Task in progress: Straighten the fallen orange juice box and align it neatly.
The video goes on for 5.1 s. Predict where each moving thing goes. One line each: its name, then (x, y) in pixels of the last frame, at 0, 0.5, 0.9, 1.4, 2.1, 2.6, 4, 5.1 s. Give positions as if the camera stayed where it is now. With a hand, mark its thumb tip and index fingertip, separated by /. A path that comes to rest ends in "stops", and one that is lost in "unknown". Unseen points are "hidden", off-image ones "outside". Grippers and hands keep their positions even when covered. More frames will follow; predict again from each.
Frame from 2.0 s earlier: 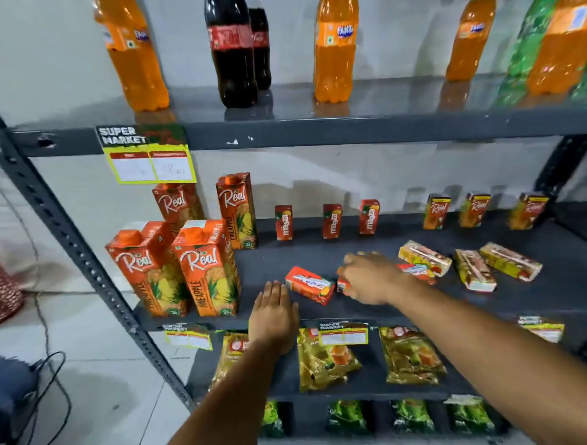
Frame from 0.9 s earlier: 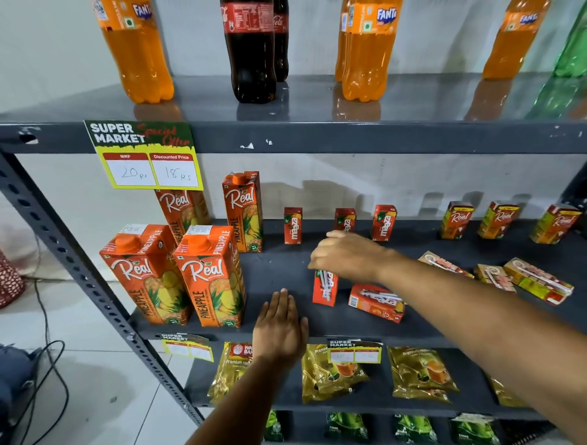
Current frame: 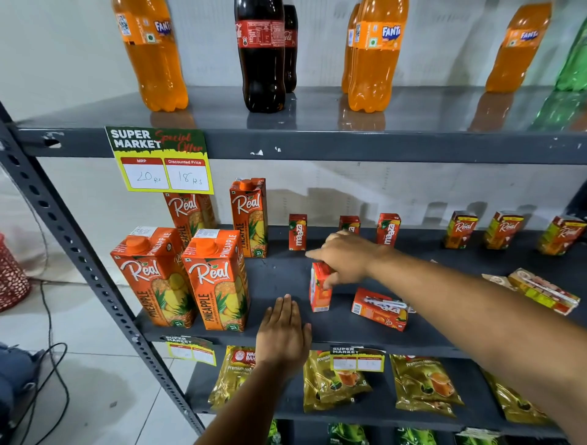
small orange Maaza juice box: (380, 309) (380, 309) (382, 308) (374, 292) (368, 290) (367, 287) stops
small orange Maaza juice box: (436, 304) (436, 304) (436, 304) (436, 304) (436, 304) (436, 304) (432, 286) (428, 289)
left hand: (307, 321)/(292, 297) (306, 322)/(292, 298) (306, 322)/(291, 300) (307, 323)/(291, 300) (307, 322)/(292, 298) (307, 323)/(292, 299) (414, 335)/(387, 309) (418, 334)/(387, 309)
right hand: (322, 285)/(310, 254) (325, 262)/(341, 232) (392, 325)/(399, 289) (398, 295)/(373, 277) (373, 275)/(352, 269) (353, 278)/(370, 256) (443, 287)/(420, 272) (409, 277)/(435, 267)

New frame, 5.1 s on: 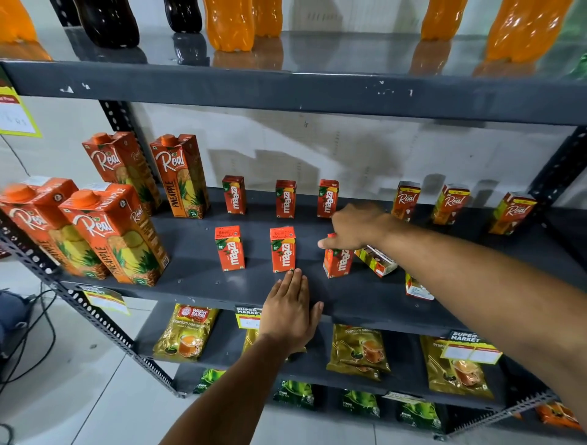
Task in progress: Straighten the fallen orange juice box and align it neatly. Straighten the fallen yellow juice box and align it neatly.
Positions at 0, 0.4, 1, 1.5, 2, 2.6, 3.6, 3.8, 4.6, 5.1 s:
small yellow Real juice box: (418, 286) (418, 286) (418, 286) (418, 286) (418, 286) (418, 286) (421, 270) (439, 268) (460, 258) (459, 256)
small yellow Real juice box: (456, 261) (456, 261) (476, 270) (519, 261) (538, 265) (547, 268) (571, 270) stops
left hand: (319, 301)/(302, 275) (319, 301)/(301, 274) (401, 309)/(379, 286) stops
right hand: (318, 245)/(347, 236) (376, 216)/(396, 205) (466, 292)/(484, 291) (532, 267)/(516, 247) (535, 244)/(497, 232) (519, 253)/(534, 243) (410, 289)/(436, 281) (444, 290)/(454, 277) (478, 243)/(449, 237) (458, 249)/(473, 230)

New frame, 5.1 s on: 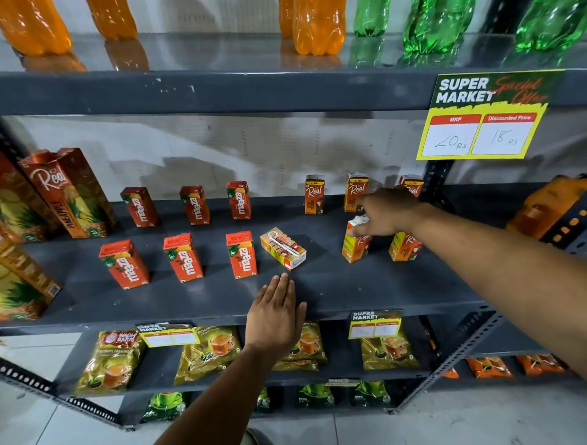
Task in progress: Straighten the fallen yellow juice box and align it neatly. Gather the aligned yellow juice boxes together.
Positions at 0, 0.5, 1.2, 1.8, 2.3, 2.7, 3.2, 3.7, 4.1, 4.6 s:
small yellow Real juice box: (283, 248) (283, 248) (291, 231) (316, 242) (312, 242) (313, 239) (313, 239) (322, 236) (337, 237) (345, 253)
small yellow Real juice box: (357, 240) (357, 242) (357, 242) (357, 242) (357, 242) (357, 242) (357, 242) (357, 242) (361, 238) (370, 256)
small yellow Real juice box: (405, 245) (405, 245) (405, 245) (405, 245) (405, 245) (405, 245) (405, 245) (405, 223) (391, 221) (410, 248)
left hand: (303, 300)/(289, 279) (303, 300)/(286, 277) (292, 303)/(273, 285) (292, 304)/(275, 281) (292, 305)/(274, 280) (292, 305)/(275, 281) (317, 275)/(283, 246) (332, 257)/(323, 238) (349, 263)/(343, 238) (359, 281)/(352, 254)
right hand: (349, 234)/(364, 214) (308, 230)/(316, 215) (301, 238)/(302, 218) (332, 224)/(305, 225) (303, 235)/(313, 212) (306, 207)/(322, 188) (438, 239)/(445, 208) (390, 257)/(388, 237) (372, 262)/(369, 236) (375, 284)/(377, 257)

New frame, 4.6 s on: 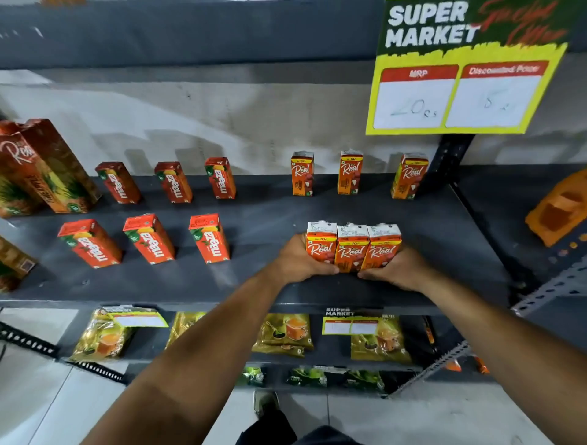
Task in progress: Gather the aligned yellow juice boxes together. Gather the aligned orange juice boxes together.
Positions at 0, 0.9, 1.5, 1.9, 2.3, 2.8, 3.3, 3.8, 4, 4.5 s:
small orange Maaza juice box: (90, 243) (90, 243) (90, 243) (90, 243) (90, 243) (95, 230) (99, 234) (121, 247) (113, 257) (107, 263)
small orange Maaza juice box: (149, 239) (149, 239) (149, 239) (149, 239) (149, 239) (149, 239) (149, 239) (140, 244) (134, 259) (129, 265)
small orange Maaza juice box: (209, 239) (209, 239) (209, 239) (209, 239) (209, 239) (220, 237) (204, 237) (168, 244) (164, 257) (160, 264)
small yellow Real juice box: (321, 244) (323, 264) stops
small yellow Real juice box: (351, 248) (356, 266) stops
small yellow Real juice box: (382, 247) (392, 266) (391, 266) (391, 269) (391, 269) hidden hidden hidden hidden hidden
left hand: (338, 275)/(333, 244) (342, 296)/(327, 261) (342, 297)/(325, 255) (315, 316)/(293, 254) (126, 293)/(85, 277) (110, 255)/(102, 228) (119, 259)/(111, 231) (132, 272)/(134, 248) (121, 284)/(130, 258) (118, 292)/(121, 265)
right hand: (356, 279)/(362, 249) (364, 297)/(366, 269) (364, 298)/(365, 264) (388, 305)/(420, 238) (271, 339)/(269, 294) (208, 267)/(221, 229) (193, 263)/(201, 241) (159, 274)/(160, 247) (152, 291)/(153, 264) (145, 297)/(153, 272)

